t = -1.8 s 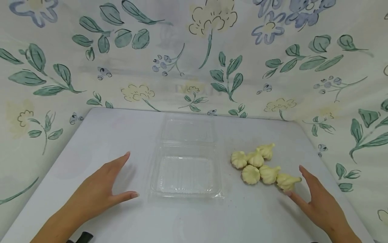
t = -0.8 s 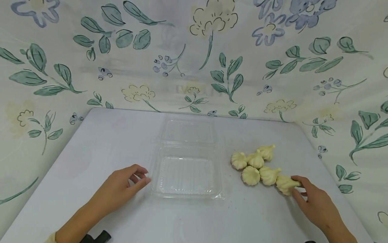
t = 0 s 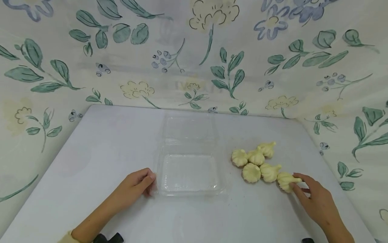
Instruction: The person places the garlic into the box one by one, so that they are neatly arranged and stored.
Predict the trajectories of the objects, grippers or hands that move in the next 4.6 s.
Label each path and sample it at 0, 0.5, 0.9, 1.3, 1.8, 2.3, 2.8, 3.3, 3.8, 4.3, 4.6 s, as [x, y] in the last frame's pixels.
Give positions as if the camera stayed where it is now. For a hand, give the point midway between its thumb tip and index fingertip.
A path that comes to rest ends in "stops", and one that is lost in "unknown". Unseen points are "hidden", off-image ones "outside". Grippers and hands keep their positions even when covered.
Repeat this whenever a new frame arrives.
garlic bulb: [287, 182] [288, 181] [290, 174] [264, 163] [217, 156] [185, 159] [175, 158] [172, 158] stops
right hand: [288, 180] [290, 178] [293, 170] [269, 159] [219, 150] [184, 154] [175, 154] [172, 155] [178, 157] [208, 157] [239, 163]

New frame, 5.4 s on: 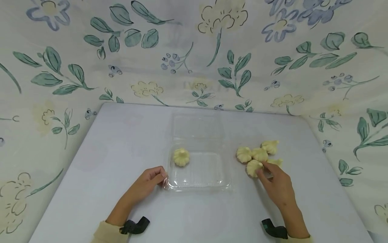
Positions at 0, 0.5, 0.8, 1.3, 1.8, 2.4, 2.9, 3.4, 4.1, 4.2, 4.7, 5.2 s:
garlic bulb: [254, 168] [253, 169] [253, 168] [253, 169] [252, 171] [249, 168] [239, 165] [222, 162] [202, 159] [200, 159] [198, 159] [197, 159]
right hand: [255, 167] [253, 165] [253, 166] [253, 166] [254, 168] [250, 165] [240, 162] [222, 159] [200, 157] [199, 157] [195, 156] [194, 157]

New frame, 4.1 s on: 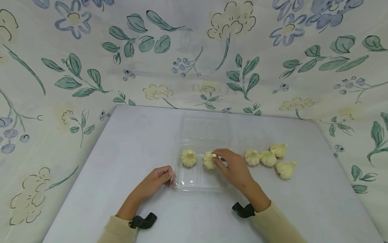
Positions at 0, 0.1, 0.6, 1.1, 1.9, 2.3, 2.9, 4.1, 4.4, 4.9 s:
right hand: [208, 158] [207, 157] [203, 157] [202, 158] [203, 157] [206, 157] [216, 156] [249, 151] [252, 150] [252, 150]

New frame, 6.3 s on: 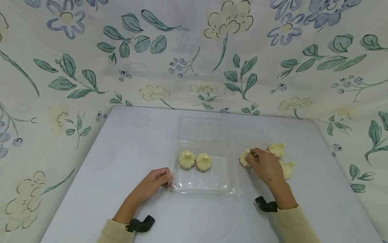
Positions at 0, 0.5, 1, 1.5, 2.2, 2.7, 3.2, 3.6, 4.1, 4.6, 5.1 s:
garlic bulb: [246, 158] [246, 158] [246, 159] [246, 159] [246, 160] [245, 158] [241, 157] [235, 160] [229, 162] [224, 165] [220, 165]
right hand: [245, 155] [245, 155] [245, 154] [245, 155] [246, 156] [245, 154] [241, 154] [235, 156] [228, 160] [222, 161] [217, 161]

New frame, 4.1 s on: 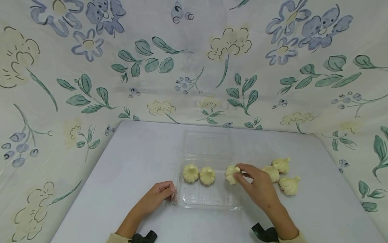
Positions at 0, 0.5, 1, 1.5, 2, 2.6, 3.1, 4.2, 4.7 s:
garlic bulb: [232, 174] [227, 176] [223, 177] stops
right hand: [232, 172] [226, 173] [220, 174] [219, 174] [219, 175] [219, 175] [219, 174] [221, 171] [228, 168]

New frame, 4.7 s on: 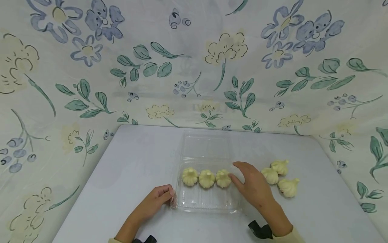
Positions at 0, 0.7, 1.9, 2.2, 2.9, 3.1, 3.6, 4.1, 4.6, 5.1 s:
right hand: [227, 171] [245, 169] [262, 172] [263, 172] [265, 171] [266, 169] [264, 170] [265, 171] stops

